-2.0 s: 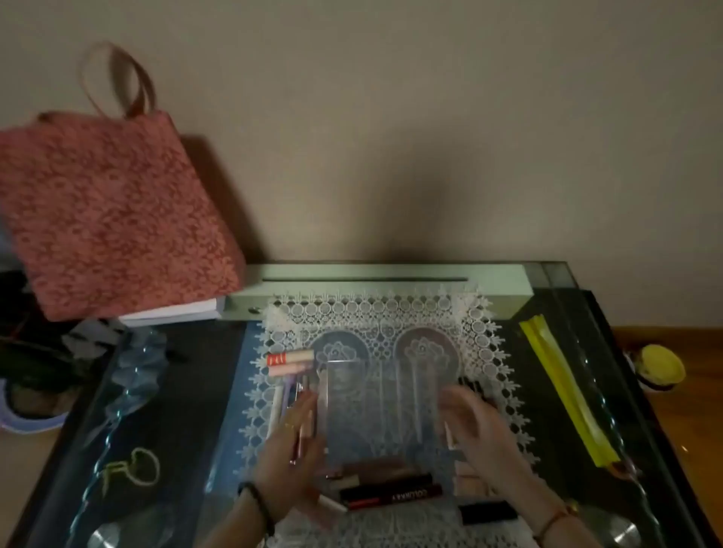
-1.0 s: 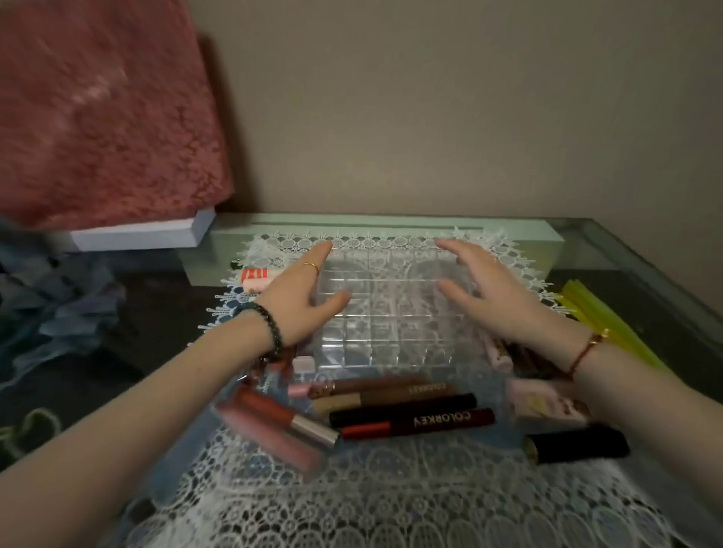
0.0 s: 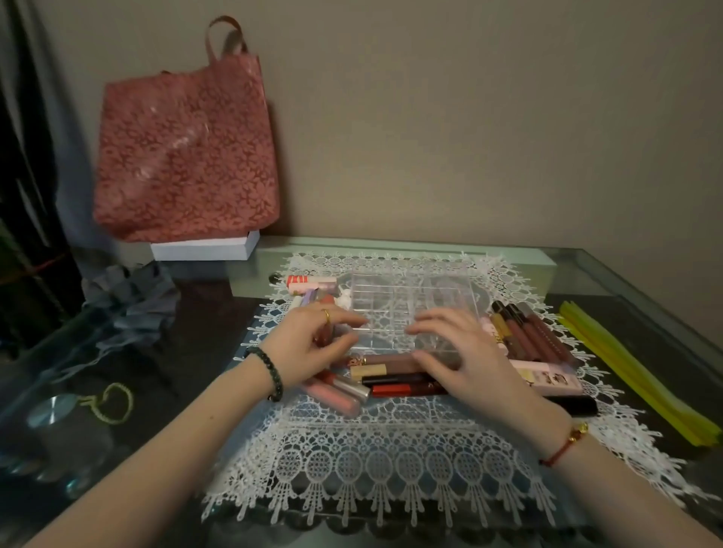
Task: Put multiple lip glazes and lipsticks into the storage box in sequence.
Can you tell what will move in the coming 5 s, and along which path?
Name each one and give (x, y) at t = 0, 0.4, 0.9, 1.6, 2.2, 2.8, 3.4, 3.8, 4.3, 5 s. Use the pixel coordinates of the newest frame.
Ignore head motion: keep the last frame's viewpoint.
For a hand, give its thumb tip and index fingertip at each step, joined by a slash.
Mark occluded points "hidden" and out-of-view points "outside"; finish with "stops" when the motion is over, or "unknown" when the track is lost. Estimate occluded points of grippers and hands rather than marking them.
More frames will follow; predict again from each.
nude lip glaze with gold cap: (390, 368) (390, 368) (391, 369) (398, 351) (472, 226) (465, 237) (463, 250) stops
left hand: (362, 335)/(371, 322) (358, 359)/(358, 353) (369, 361)/(365, 361) (380, 345)/(385, 336) (462, 218)/(467, 200) (467, 250)/(465, 240) (468, 258)/(466, 251) (468, 258)/(465, 251) (458, 251)/(450, 235) (406, 372)/(411, 340)
right hand: (407, 347)/(395, 323) (390, 356)/(380, 344) (387, 357)/(379, 358) (396, 347)/(390, 347) (464, 223)/(469, 207) (459, 234)/(461, 222) (461, 243)/(468, 230) (462, 244)/(467, 230) (477, 233)/(482, 214) (418, 364)/(409, 340)

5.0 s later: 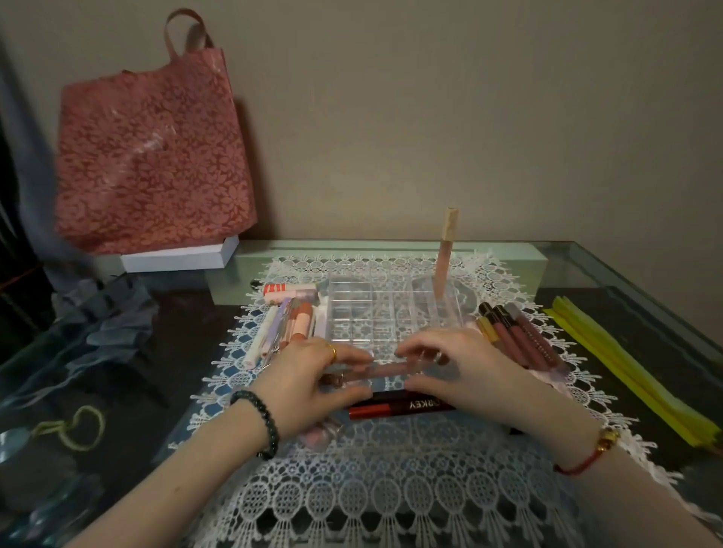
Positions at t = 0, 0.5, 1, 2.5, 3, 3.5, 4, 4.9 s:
black COLORKEY lip glaze: (393, 397) (396, 394) (395, 391) (426, 213) (423, 244) stops
left hand: (381, 390)/(387, 353) (380, 402)/(388, 366) (378, 398)/(378, 380) (435, 241)/(424, 230) (430, 263)/(423, 252) (429, 267)/(423, 253) (427, 267)/(421, 242) (412, 383)/(409, 339)
right hand: (395, 379)/(385, 353) (394, 404)/(381, 374) (392, 402)/(388, 382) (430, 177)/(426, 159) (422, 209)/(423, 197) (422, 219)/(419, 205) (424, 217)/(421, 192) (441, 315)/(431, 255)

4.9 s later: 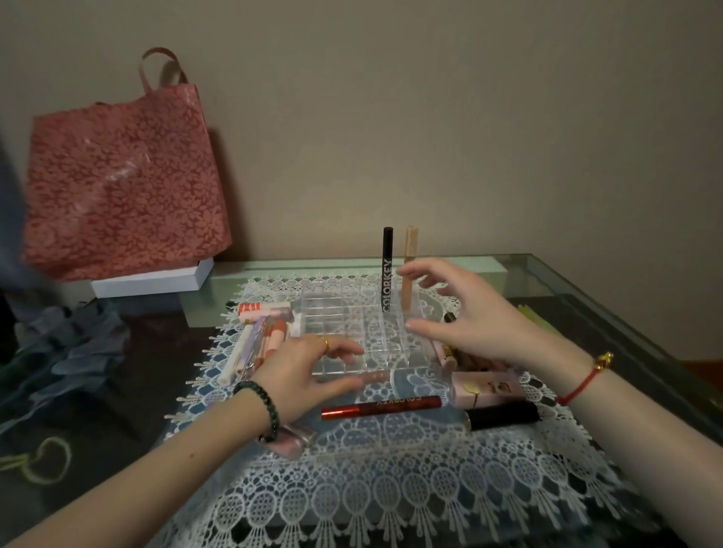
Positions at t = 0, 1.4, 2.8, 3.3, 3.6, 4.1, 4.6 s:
red COLORKEY lip glaze: (382, 408) (381, 316) (370, 243) (371, 258) (368, 264) (369, 266) (367, 270)
left hand: (377, 386)/(375, 347) (373, 347)/(366, 305) (377, 258)/(371, 249) (380, 274)/(374, 264) (377, 279)/(373, 269) (378, 282)/(372, 271) (371, 276)/(361, 245)
right hand: (401, 322)/(390, 269) (373, 326)/(370, 302) (367, 211)/(369, 200) (365, 229)/(361, 217) (365, 232)/(361, 222) (364, 234)/(358, 224) (365, 213)/(366, 191)

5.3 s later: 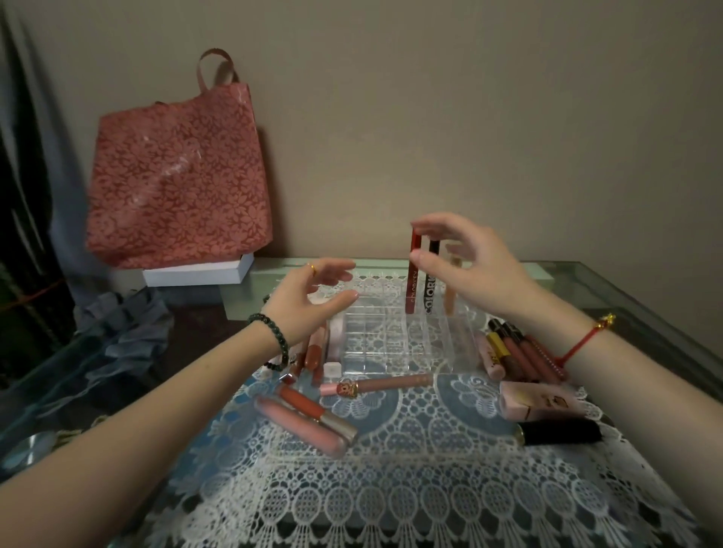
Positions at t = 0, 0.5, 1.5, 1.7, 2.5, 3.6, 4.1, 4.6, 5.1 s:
pink-capped lip glaze with charm: (376, 385) (376, 385) (372, 377) (379, 348) (392, 215) (394, 256) (394, 264) (393, 264) (387, 270)
left hand: (359, 293)/(359, 265) (338, 379)/(344, 373) (343, 372)/(348, 366) (355, 337)/(360, 319) (399, 252)/(392, 233) (403, 278)/(396, 269) (403, 281)/(396, 269) (400, 281)/(393, 265) (376, 274)/(372, 254)
right hand: (407, 249)/(404, 218) (364, 388)/(352, 347) (379, 373)/(358, 353) (387, 358)/(365, 326) (390, 218)/(390, 158) (392, 219)/(391, 220) (390, 229)/(388, 230) (390, 229)/(389, 229) (403, 218)/(398, 204)

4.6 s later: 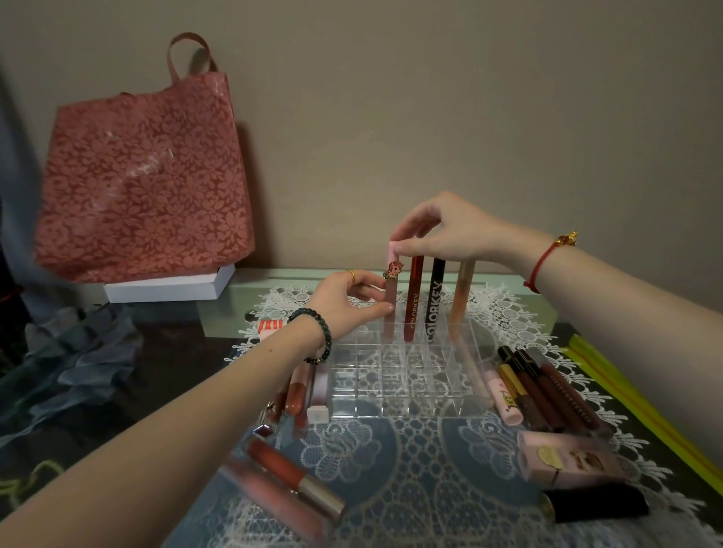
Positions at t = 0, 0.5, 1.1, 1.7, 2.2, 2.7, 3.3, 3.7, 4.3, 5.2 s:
shiny silver lip gloss tube: (272, 411) (272, 411) (272, 411) (272, 411) (272, 411) (270, 391) (259, 351) (305, 314) (346, 239) (367, 284)
left hand: (398, 305)/(390, 288) (369, 299)/(365, 274) (265, 338)/(262, 311) (250, 413)/(248, 381) (289, 430)/(294, 350) (280, 459)/(319, 323) (302, 416)/(283, 249) (349, 384)/(329, 215) (357, 275)/(354, 256) (381, 303)/(369, 293)
right hand: (387, 247)/(386, 245) (403, 234)/(397, 217) (350, 301)/(341, 245) (283, 443)/(271, 399) (280, 442)/(268, 402) (287, 440)/(271, 397) (299, 343)/(316, 297) (299, 255)/(313, 229) (341, 211)/(342, 193) (358, 255)/(354, 240)

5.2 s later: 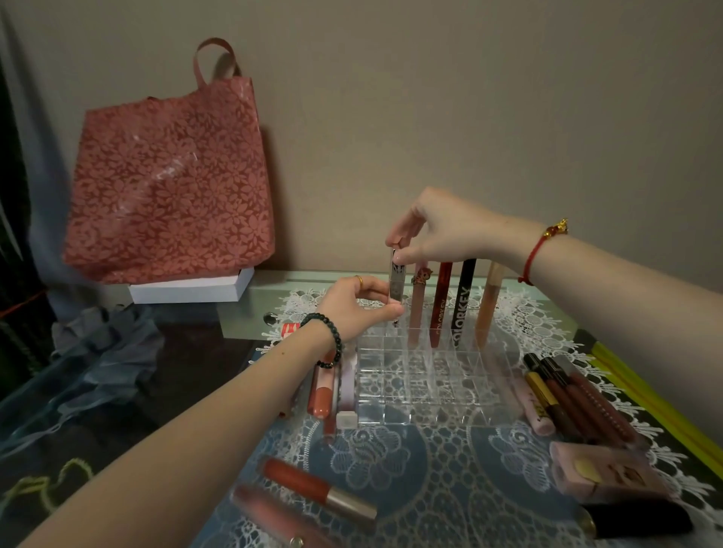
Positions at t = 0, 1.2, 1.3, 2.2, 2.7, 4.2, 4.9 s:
lilac lip glaze with white angel cap: (348, 383) (348, 383) (348, 383) (348, 383) (342, 374) (373, 242) (365, 274)
left hand: (408, 308)/(396, 298) (344, 280)/(341, 263) (325, 273)/(323, 256) (356, 332)/(356, 330) (348, 316)/(350, 306) (383, 276)/(379, 266) (381, 299)/(376, 290)
right hand: (386, 260)/(382, 245) (386, 230)/(371, 211) (385, 242)/(368, 220) (394, 409)/(381, 387) (403, 400)/(388, 382) (355, 237)/(367, 205) (360, 236)/(363, 231)

